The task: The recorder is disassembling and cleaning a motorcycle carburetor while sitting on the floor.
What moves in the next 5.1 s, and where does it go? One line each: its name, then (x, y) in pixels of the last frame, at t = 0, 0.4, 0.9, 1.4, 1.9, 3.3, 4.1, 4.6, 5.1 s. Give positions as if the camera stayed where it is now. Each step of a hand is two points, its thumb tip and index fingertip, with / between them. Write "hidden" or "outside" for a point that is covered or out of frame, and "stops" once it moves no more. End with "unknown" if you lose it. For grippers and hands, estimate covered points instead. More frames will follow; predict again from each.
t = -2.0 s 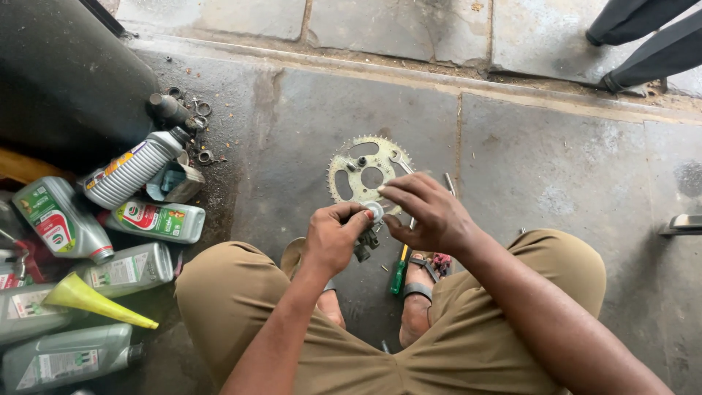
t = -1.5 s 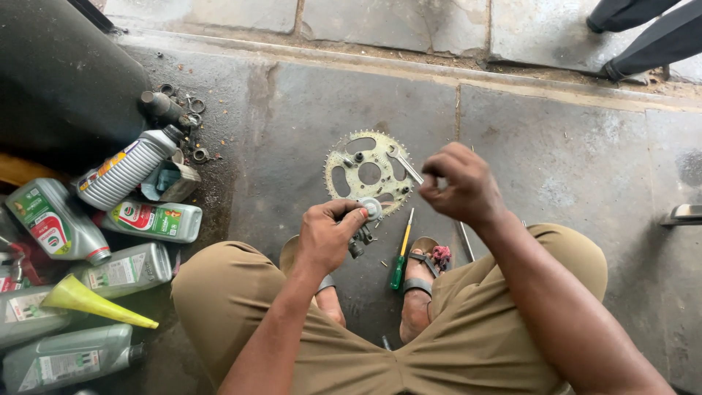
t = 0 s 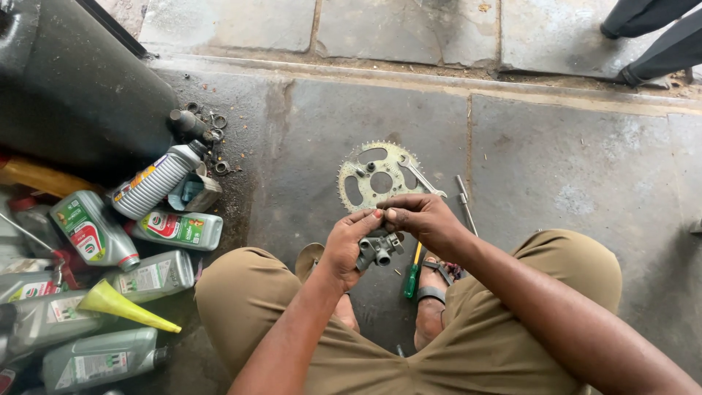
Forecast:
grey metal carburetor body: (377, 248) (377, 247) (366, 231) (364, 232) (364, 233) (368, 240) (368, 236) (370, 245) (372, 245)
left hand: (375, 212)/(388, 215) (381, 212)/(388, 215) (366, 206)/(368, 201) (362, 206)/(364, 197) (361, 205)/(364, 201) (367, 214)/(372, 214) (362, 214)/(367, 213) (384, 229)/(379, 206) (377, 224)/(380, 223)
right hand: (391, 212)/(379, 204) (396, 201)/(386, 205) (391, 211)/(383, 206) (391, 215)/(383, 211) (389, 217)/(382, 212) (385, 222)/(378, 215) (395, 206)/(390, 206) (392, 217)/(387, 212) (387, 229)/(379, 218)

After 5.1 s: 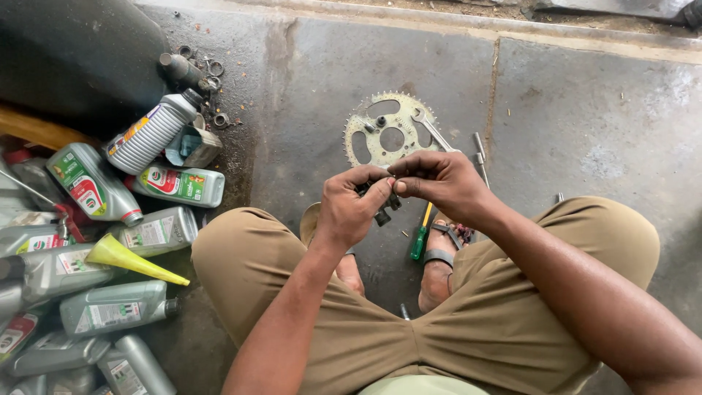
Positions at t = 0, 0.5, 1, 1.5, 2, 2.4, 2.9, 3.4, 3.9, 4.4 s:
grey metal carburetor body: (382, 204) (383, 200) (376, 183) (408, 204) (364, 148) (386, 170) (398, 172) (385, 184) (395, 187) (398, 189)
thin copper wire strand: (401, 165) (407, 164) (429, 140) (424, 148) (419, 155) (440, 163) (440, 167) (432, 175) (412, 180) (411, 180)
left hand: (388, 181)/(391, 179) (386, 176)/(390, 174) (356, 162)/(376, 154) (403, 192)/(416, 191) (343, 148)/(360, 141) (370, 165)/(388, 153) (381, 172)/(395, 153) (354, 161)/(382, 165) (365, 162)/(412, 177) (371, 166)/(418, 180)
right hand: (399, 186)/(390, 173) (416, 164)/(410, 161) (452, 136)/(443, 136) (437, 152)/(430, 152) (442, 148)/(437, 143) (468, 161)/(462, 155) (461, 168)/(462, 161) (456, 173)/(452, 166) (434, 181)/(437, 177) (425, 183)/(432, 180)

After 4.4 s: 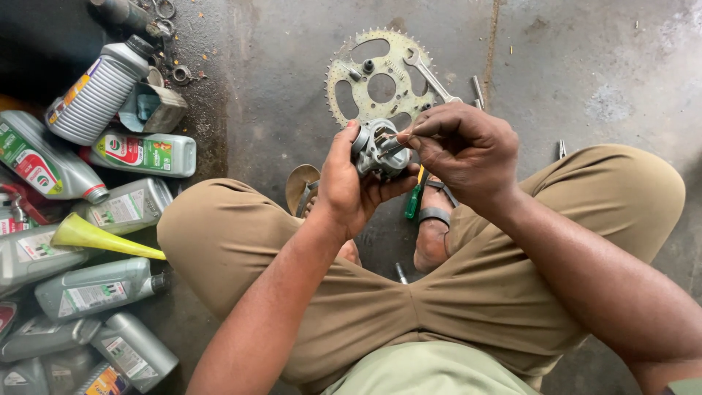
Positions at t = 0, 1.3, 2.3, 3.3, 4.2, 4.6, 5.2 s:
right hand: (410, 139)/(418, 135) (408, 143)/(412, 138) (399, 148)/(403, 140) (400, 147)/(403, 135) stops

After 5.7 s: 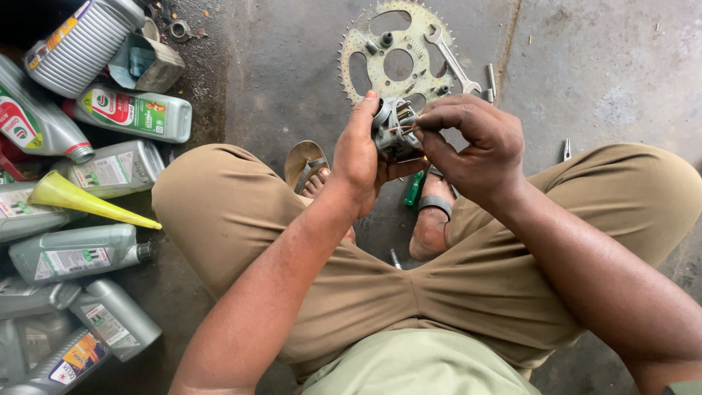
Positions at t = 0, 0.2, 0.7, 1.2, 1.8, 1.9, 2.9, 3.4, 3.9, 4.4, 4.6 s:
grey metal carburetor body: (397, 129) (398, 129) (395, 125) (401, 122) (423, 130) (423, 126) (415, 125) (420, 123) stops
thin copper wire strand: (409, 128) (407, 128) (412, 124) (419, 112) hidden hidden hidden hidden hidden hidden hidden
left hand: (369, 94)/(409, 112) (368, 93)/(410, 111) (366, 91)/(411, 106) (365, 90)/(422, 110) (400, 110)/(458, 122) (451, 149)/(446, 121) (462, 146)/(387, 128) stops
right hand: (419, 131)/(424, 120) (418, 131)/(420, 119) (423, 133)/(425, 108) (437, 119)/(435, 106) (457, 111)/(448, 105) (460, 108)/(451, 103) (450, 115)/(438, 108) (451, 114)/(430, 106) (449, 113)/(425, 104) (452, 106)/(427, 103) (462, 105)/(443, 101)

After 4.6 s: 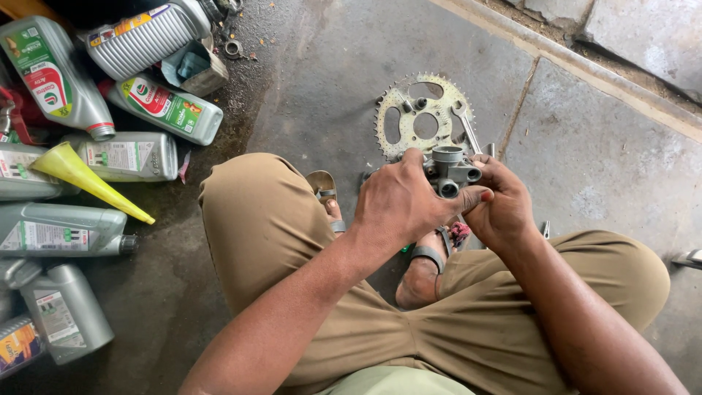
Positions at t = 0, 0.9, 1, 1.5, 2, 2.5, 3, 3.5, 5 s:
grey metal carburetor body: (449, 171) (424, 149) (428, 147) (437, 191) (427, 218) (427, 217) (411, 218) stops
thin copper wire strand: hidden (483, 155) (485, 155) (488, 158) (480, 160) (465, 166) (444, 183) stops
left hand: (485, 202)/(415, 171) (420, 143)/(445, 139) (431, 152)/(450, 131) (437, 154)/(452, 163) (449, 178)/(454, 171) (449, 178)/(456, 171) (436, 190)/(434, 186) (435, 183)/(434, 184) (432, 179)/(431, 180)
right hand: (483, 164)/(467, 157) (506, 160)/(496, 157) (508, 160)/(496, 157) (508, 163)/(507, 157) (493, 164)/(508, 165) (482, 170)/(496, 170) (453, 223)/(454, 172) (460, 181)/(453, 174) (459, 185)/(446, 161)

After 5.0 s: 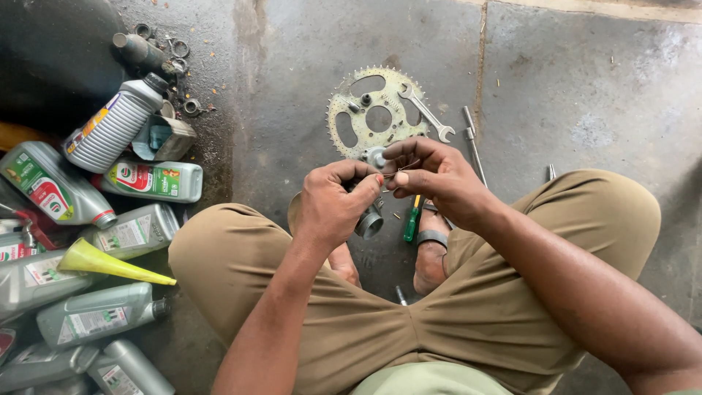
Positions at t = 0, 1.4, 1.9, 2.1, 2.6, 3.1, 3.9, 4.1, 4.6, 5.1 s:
thin copper wire strand: (389, 178) (391, 181) (393, 162) (396, 166) (387, 168) (392, 171) (395, 169) (391, 172) hidden hidden
left hand: (375, 179)/(379, 179) (381, 183)/(382, 179) (371, 173)/(376, 175) (374, 174)/(379, 175) (363, 169)/(369, 170) (376, 178)/(382, 180) (379, 180)/(374, 151) (388, 183)/(386, 155) (382, 183)/(386, 167) (381, 177)/(384, 171)
right hand: (401, 177)/(389, 156) (404, 174)/(398, 172) (401, 178)/(389, 152) (390, 185)/(384, 173) (409, 169)/(411, 163) (403, 183)/(383, 170) (407, 176)/(400, 161) (401, 181)/(395, 167) (398, 183)/(393, 170) (393, 183)/(392, 171)

